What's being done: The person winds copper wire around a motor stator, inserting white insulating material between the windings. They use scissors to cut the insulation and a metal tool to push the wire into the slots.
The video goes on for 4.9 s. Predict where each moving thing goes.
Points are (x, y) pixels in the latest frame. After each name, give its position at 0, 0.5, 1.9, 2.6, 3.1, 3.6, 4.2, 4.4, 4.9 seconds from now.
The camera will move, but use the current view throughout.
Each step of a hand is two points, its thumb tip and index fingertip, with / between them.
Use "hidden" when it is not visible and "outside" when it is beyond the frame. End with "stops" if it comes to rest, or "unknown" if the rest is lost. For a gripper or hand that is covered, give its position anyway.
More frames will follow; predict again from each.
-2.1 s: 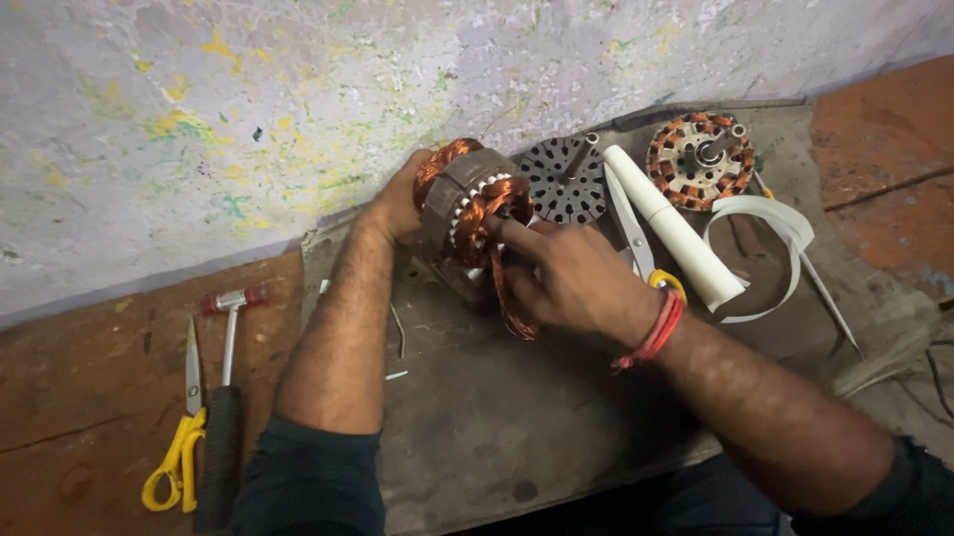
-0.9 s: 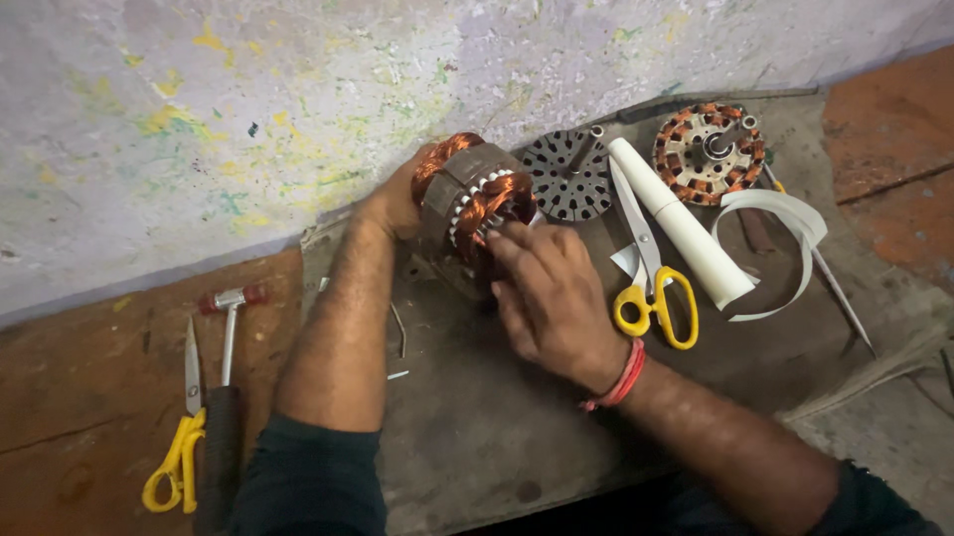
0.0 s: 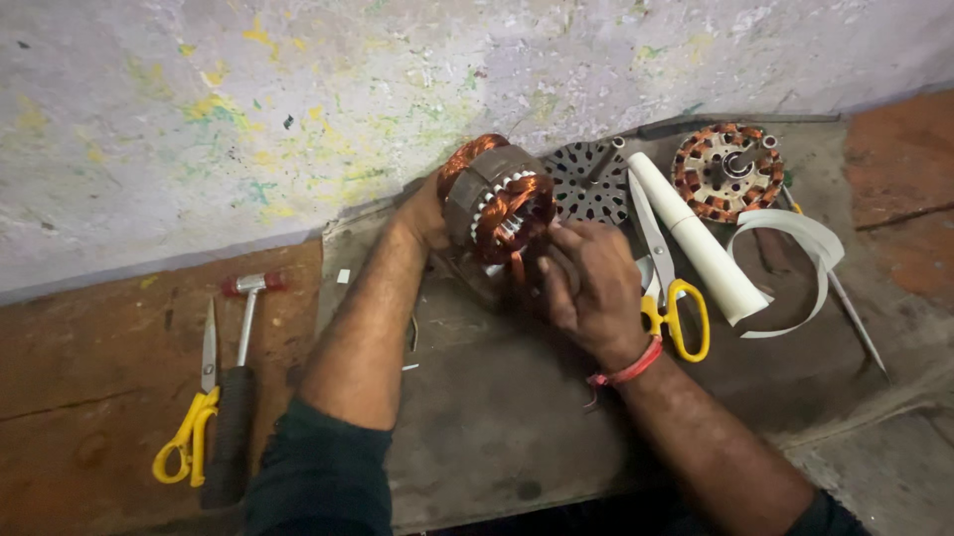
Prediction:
motor stator with copper windings: (495, 201) (489, 211) (488, 211) (487, 212) (487, 211) (487, 213) (479, 213) stops
loose copper wire coil: (525, 278) (536, 273) (539, 265) (547, 268) (543, 265) stops
left hand: (506, 237)/(526, 179) (491, 194)/(501, 174) (496, 195)/(504, 173) (495, 211)/(501, 173) (497, 202)/(501, 173) (496, 197)/(503, 173) (475, 223)/(480, 179) (459, 237)/(452, 175) (455, 234)/(452, 173)
right hand: (555, 257)/(559, 229) (552, 252)/(544, 219) (549, 241)/(551, 221) (569, 238)/(557, 217) (547, 257)/(546, 208) (560, 254)/(551, 219) (569, 250)/(554, 213) (550, 256)/(549, 215) (544, 264)/(528, 218)

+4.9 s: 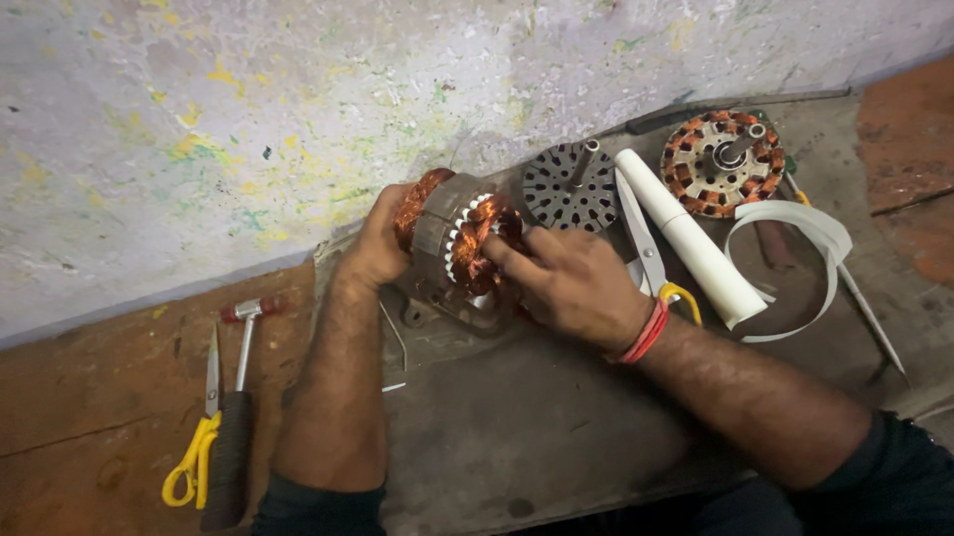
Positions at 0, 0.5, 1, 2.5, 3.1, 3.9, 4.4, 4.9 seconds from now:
left hand: (439, 247)/(431, 186) (446, 259)/(430, 192) (438, 240)/(445, 183) (423, 299)/(451, 236) (430, 289)/(453, 232) (432, 288)/(450, 224) (440, 291)/(457, 238) (435, 292)/(453, 226)
right hand: (513, 285)/(490, 240) (533, 278)/(509, 237) (518, 271)/(518, 248) (496, 281)/(498, 271) (524, 291)/(512, 281) (519, 293)/(518, 279) (523, 287)/(499, 274) (518, 299)/(492, 275)

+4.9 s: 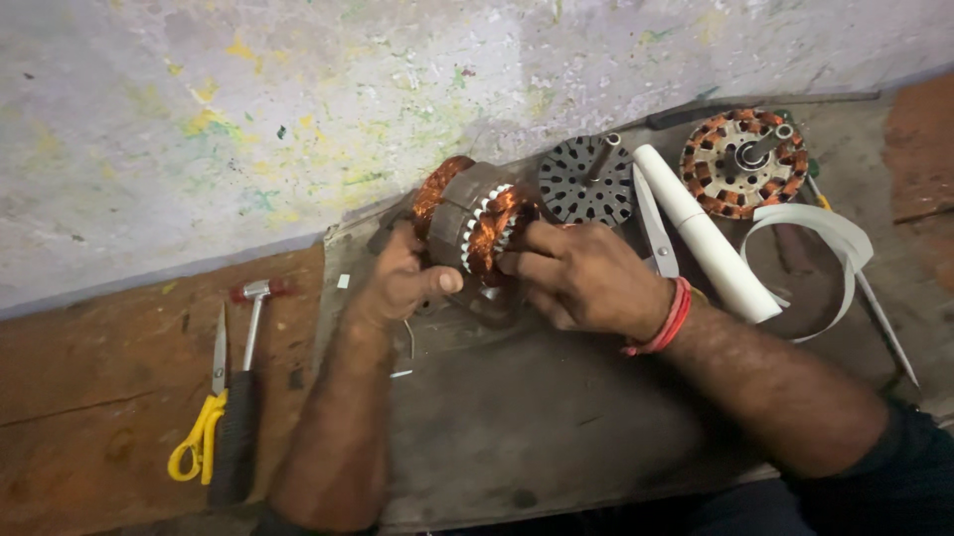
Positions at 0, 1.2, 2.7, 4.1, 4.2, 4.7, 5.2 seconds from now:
left hand: (455, 280)/(476, 214) (464, 285)/(460, 182) (465, 281)/(471, 198) (461, 285)/(464, 190) (460, 284)/(462, 191) (461, 285)/(473, 217) (459, 280)/(475, 235)
right hand: (537, 291)/(514, 265) (533, 285)/(515, 272) (543, 272)/(526, 269) (517, 284)/(512, 257) (518, 284)/(516, 256) (522, 280)/(513, 260) (529, 284)/(525, 267)

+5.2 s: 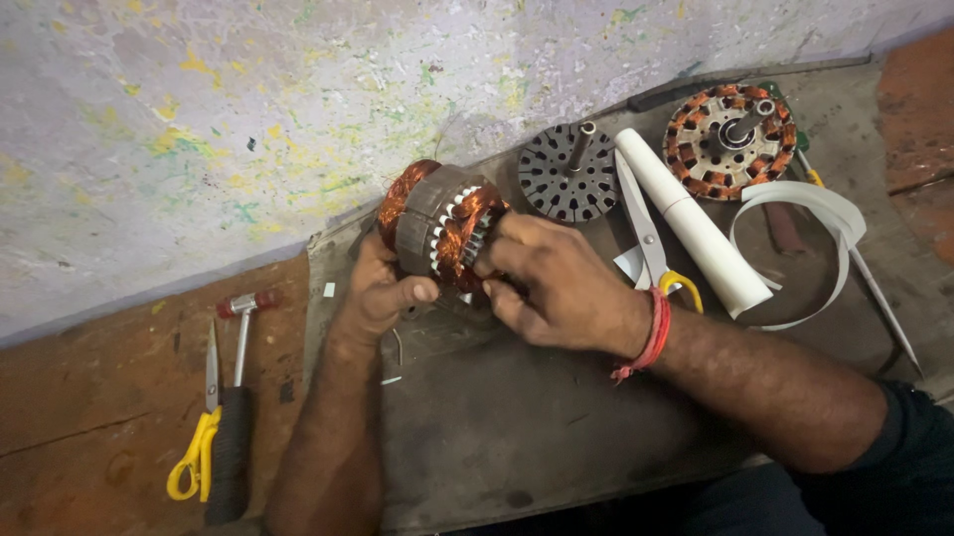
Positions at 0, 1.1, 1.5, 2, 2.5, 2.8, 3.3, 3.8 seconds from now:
left hand: (428, 289)/(443, 239) (432, 292)/(448, 242) (434, 290)/(450, 240) (435, 285)/(442, 219) (435, 292)/(441, 222) (431, 292)/(438, 223) (431, 289)/(443, 231) (430, 290)/(442, 240)
right hand: (497, 289)/(492, 272) (492, 271)/(504, 263) (494, 277)/(508, 277) (496, 285)/(486, 269) (488, 280)/(475, 253) (485, 283)/(475, 266) (495, 288)/(482, 271) (501, 299)/(495, 283)

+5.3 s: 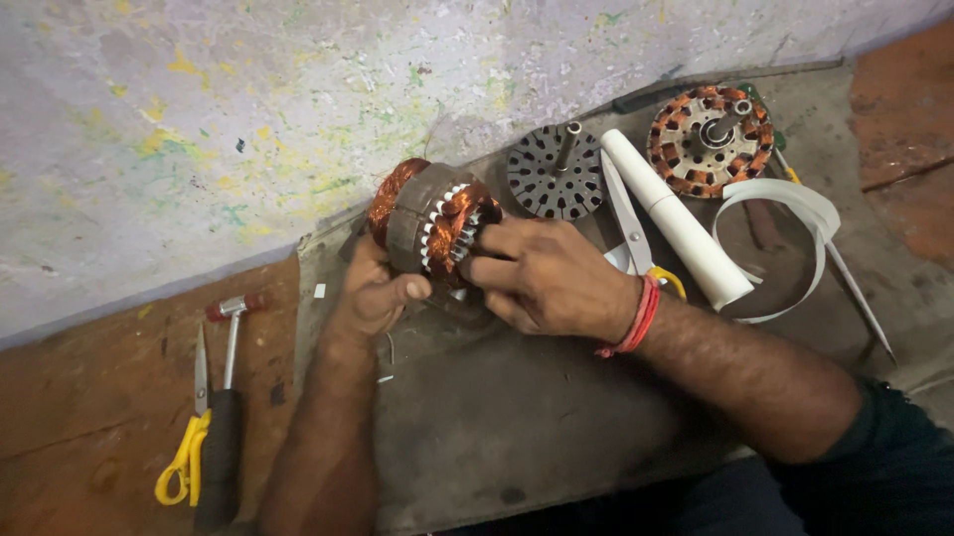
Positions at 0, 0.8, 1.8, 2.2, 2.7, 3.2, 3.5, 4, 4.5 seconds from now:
left hand: (421, 288)/(433, 234) (427, 293)/(435, 227) (429, 294)/(435, 230) (427, 296)/(423, 208) (424, 297)/(424, 219) (424, 295)/(425, 215) (429, 294)/(431, 225) stops
right hand: (495, 299)/(490, 279) (499, 291)/(478, 272) (517, 281)/(486, 260) (494, 297)/(471, 274) (506, 286)/(477, 268) (493, 297)/(473, 268) (503, 305)/(476, 272) (477, 283)/(470, 262) (475, 280)/(471, 278)

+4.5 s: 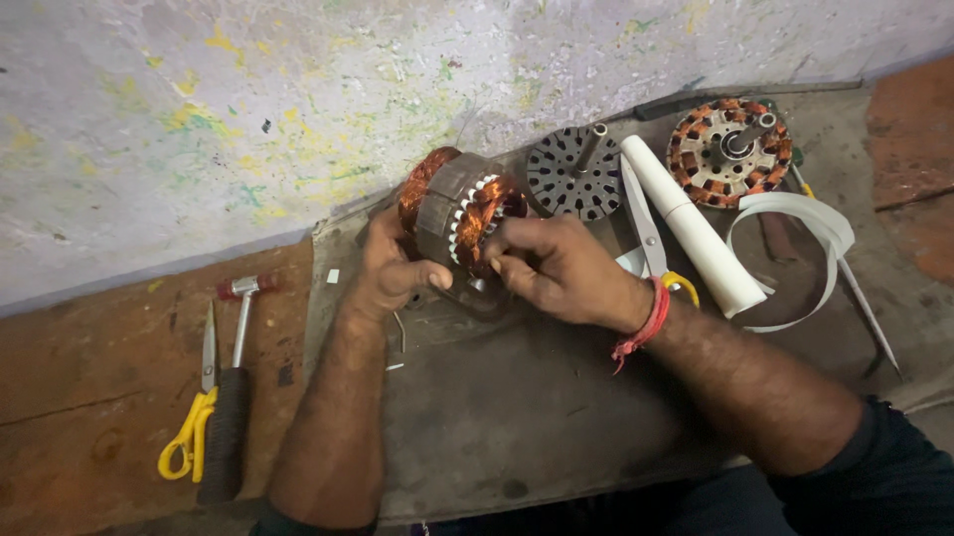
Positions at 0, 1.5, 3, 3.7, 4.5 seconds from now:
loose copper wire coil: hidden hidden (547, 268) (556, 270) (521, 277)
left hand: (447, 279)/(454, 209) (432, 179)/(460, 162) (440, 186)/(465, 161) stops
right hand: (501, 266)/(498, 263) (526, 270)/(498, 221) (606, 256)/(569, 218) (601, 277)/(608, 249) (531, 272)/(499, 214)

